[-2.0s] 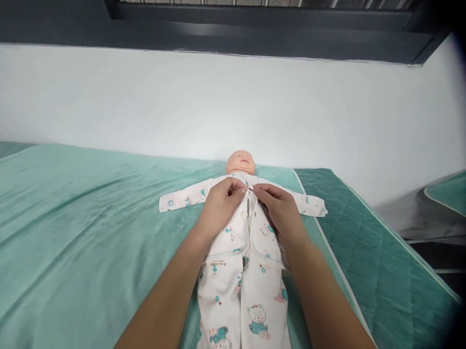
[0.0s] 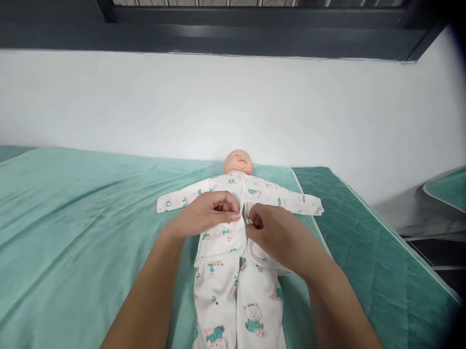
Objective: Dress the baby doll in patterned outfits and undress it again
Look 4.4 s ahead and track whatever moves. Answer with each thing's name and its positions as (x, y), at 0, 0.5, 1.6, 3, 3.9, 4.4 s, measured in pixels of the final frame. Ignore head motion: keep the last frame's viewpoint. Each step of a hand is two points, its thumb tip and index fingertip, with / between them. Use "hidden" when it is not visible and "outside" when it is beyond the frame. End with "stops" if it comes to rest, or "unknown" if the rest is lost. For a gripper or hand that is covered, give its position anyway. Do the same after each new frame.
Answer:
left hand: (241, 214)/(236, 218) (244, 215)/(240, 218) (242, 213)/(238, 216) (236, 210)/(239, 208) (176, 214)/(184, 194) (171, 285)/(177, 265)
right hand: (257, 225)/(263, 230) (256, 219)/(264, 227) (242, 207)/(244, 222) (257, 201)/(257, 203) (287, 211)/(290, 197) outside/(303, 325)

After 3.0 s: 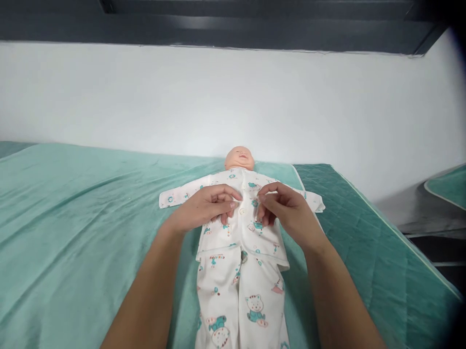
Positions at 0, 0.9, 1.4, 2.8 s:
left hand: (238, 204)/(241, 203) (178, 209)/(186, 190) (174, 278)/(180, 259) (204, 283)/(210, 254)
right hand: (260, 196)/(259, 198) (288, 207)/(292, 193) outside/(304, 316) (269, 303)/(266, 266)

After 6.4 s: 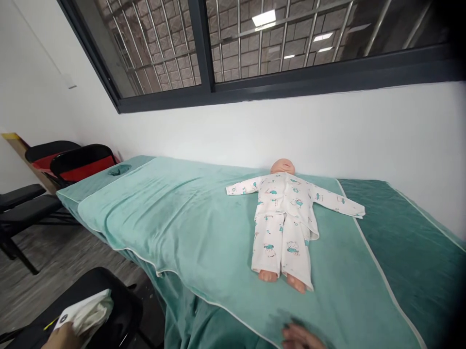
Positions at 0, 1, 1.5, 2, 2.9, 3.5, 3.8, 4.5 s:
bundle of cream baby clothes: hidden (310, 249) (368, 260) (431, 271) stops

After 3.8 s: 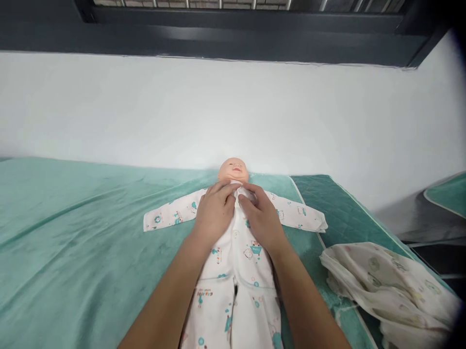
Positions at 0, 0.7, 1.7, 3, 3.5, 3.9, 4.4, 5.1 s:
white baby shirt with teal print: (236, 233) (235, 243) (234, 244) (234, 246) stops
left hand: (230, 193)/(242, 186) (234, 209)/(242, 202) (235, 209)/(241, 205) (234, 232)/(236, 236) (236, 230)/(238, 236) (235, 231)/(237, 238) (235, 235)/(234, 241) (234, 237)/(236, 235)
right hand: (243, 195)/(242, 184) (250, 216)/(240, 212) (248, 218)/(237, 209) (241, 237)/(241, 236) (242, 236)/(241, 238) stops

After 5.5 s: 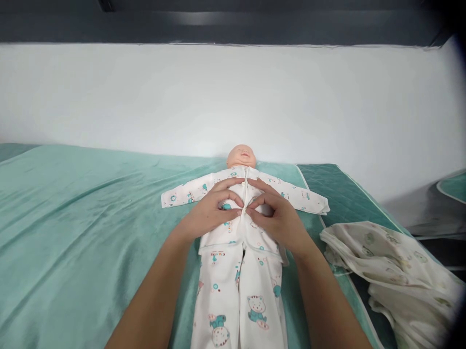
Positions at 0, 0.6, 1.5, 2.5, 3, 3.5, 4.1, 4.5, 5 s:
white baby shirt with teal print: (244, 209) (245, 209) (206, 217) (201, 221) (198, 217) (199, 220) (211, 218) (210, 217) (209, 225)
baby doll: (242, 157) (242, 157) (242, 157) (242, 157) (236, 159) (237, 160) (257, 153) (256, 155) (247, 159)
left hand: (240, 211)/(244, 211) (247, 211)/(246, 211) (214, 184)/(213, 184) (202, 191)/(209, 174) (200, 188)/(202, 174) (197, 188)/(205, 174) (188, 194)/(200, 181) (187, 193)/(195, 183) (210, 189)/(210, 176)
right hand: (250, 211)/(250, 212) (247, 215)/(249, 213) (268, 185)/(268, 176) (264, 180)/(262, 175) (208, 186)/(208, 180) (209, 191)/(207, 176) (230, 177)/(224, 169) (226, 179)/(220, 171) (238, 172)/(233, 170)

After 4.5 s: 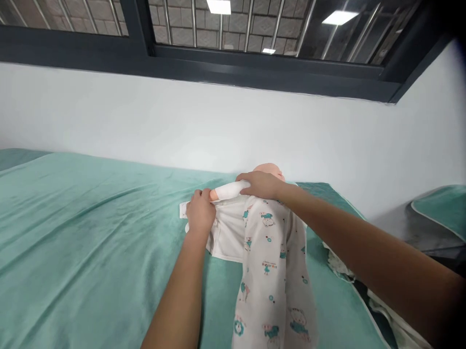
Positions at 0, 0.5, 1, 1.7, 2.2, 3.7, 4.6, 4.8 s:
white baby shirt with teal print: (227, 226) (226, 234) (288, 225) (292, 225) (288, 222) (289, 224) (292, 218) (292, 218)
baby doll: (269, 172) (259, 175) (254, 176) (254, 174) (247, 173) (243, 173) (246, 177) (246, 177)
white baby pants with teal print: (275, 277) (275, 277) (275, 277) (275, 277) (275, 277) (275, 277) (256, 265) (257, 270)
left hand: (207, 203)/(212, 194) (227, 200)/(227, 188) (221, 200)/(223, 188) (284, 206)/(285, 202) (278, 204)/(281, 196) (283, 204)/(282, 196) (235, 193)/(236, 191) (241, 199)/(237, 200)
right hand: (243, 191)/(237, 184) (256, 186)/(250, 184) (295, 205)/(289, 195) (297, 202)/(296, 199) (305, 203)/(302, 202) (312, 200)/(308, 199) (264, 204)/(263, 191) (261, 211)/(262, 191)

